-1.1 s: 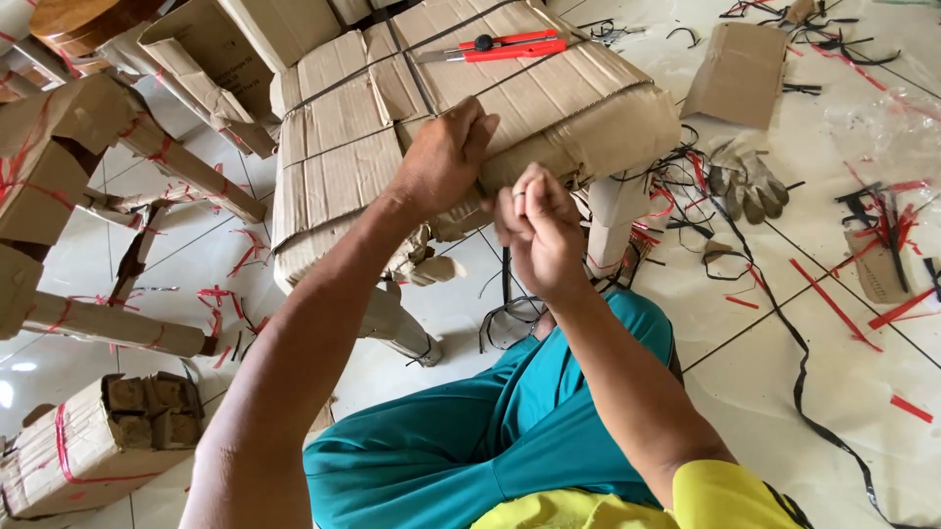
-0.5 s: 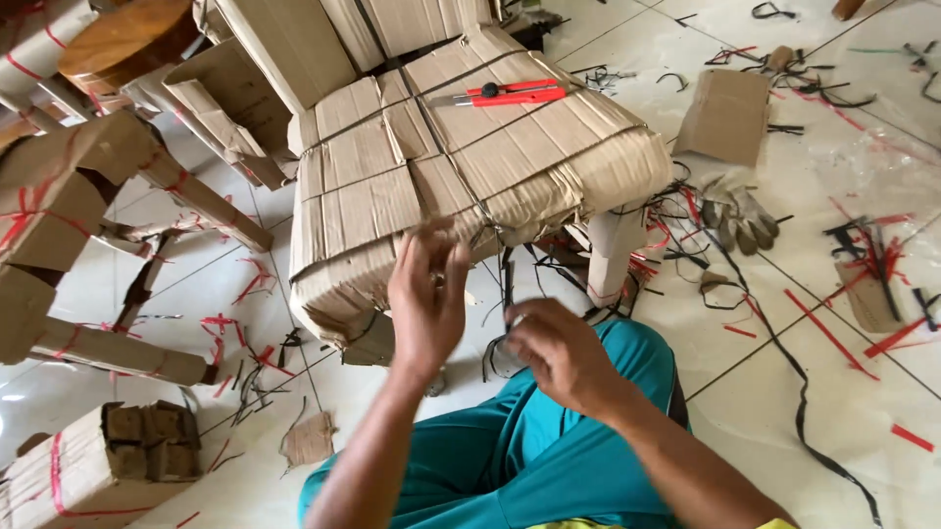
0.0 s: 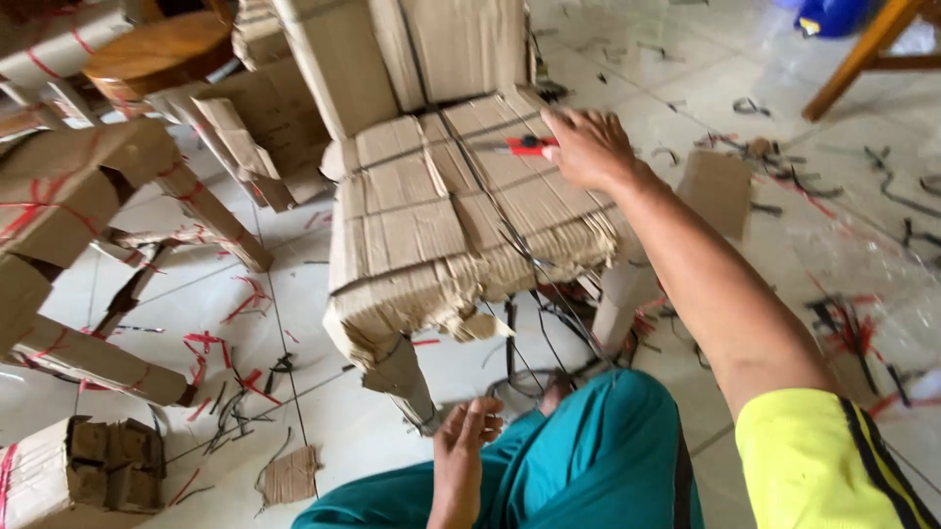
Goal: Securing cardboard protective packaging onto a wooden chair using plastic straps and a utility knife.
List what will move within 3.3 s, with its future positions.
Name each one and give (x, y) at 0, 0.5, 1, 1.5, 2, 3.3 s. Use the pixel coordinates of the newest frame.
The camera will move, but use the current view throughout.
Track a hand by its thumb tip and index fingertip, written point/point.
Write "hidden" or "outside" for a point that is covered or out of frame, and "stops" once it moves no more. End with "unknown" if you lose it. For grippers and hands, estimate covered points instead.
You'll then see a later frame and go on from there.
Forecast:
red utility knife: (529, 145) (554, 130) (667, 172) (561, 321) (652, 324) hidden
black plastic strap: (526, 264) (543, 283) (536, 304) (537, 310) (547, 274) (547, 274)
left hand: (475, 398)/(499, 410) (547, 310)/(567, 311) (526, 327)/(530, 326) (532, 336)/(536, 339) (591, 424)/(596, 434) (447, 308)/(445, 245)
right hand: (551, 147)/(556, 123) (578, 140)/(583, 136) (652, 198)/(646, 186) (559, 344)/(558, 331) (647, 334)/(634, 325) (614, 206)/(637, 186)

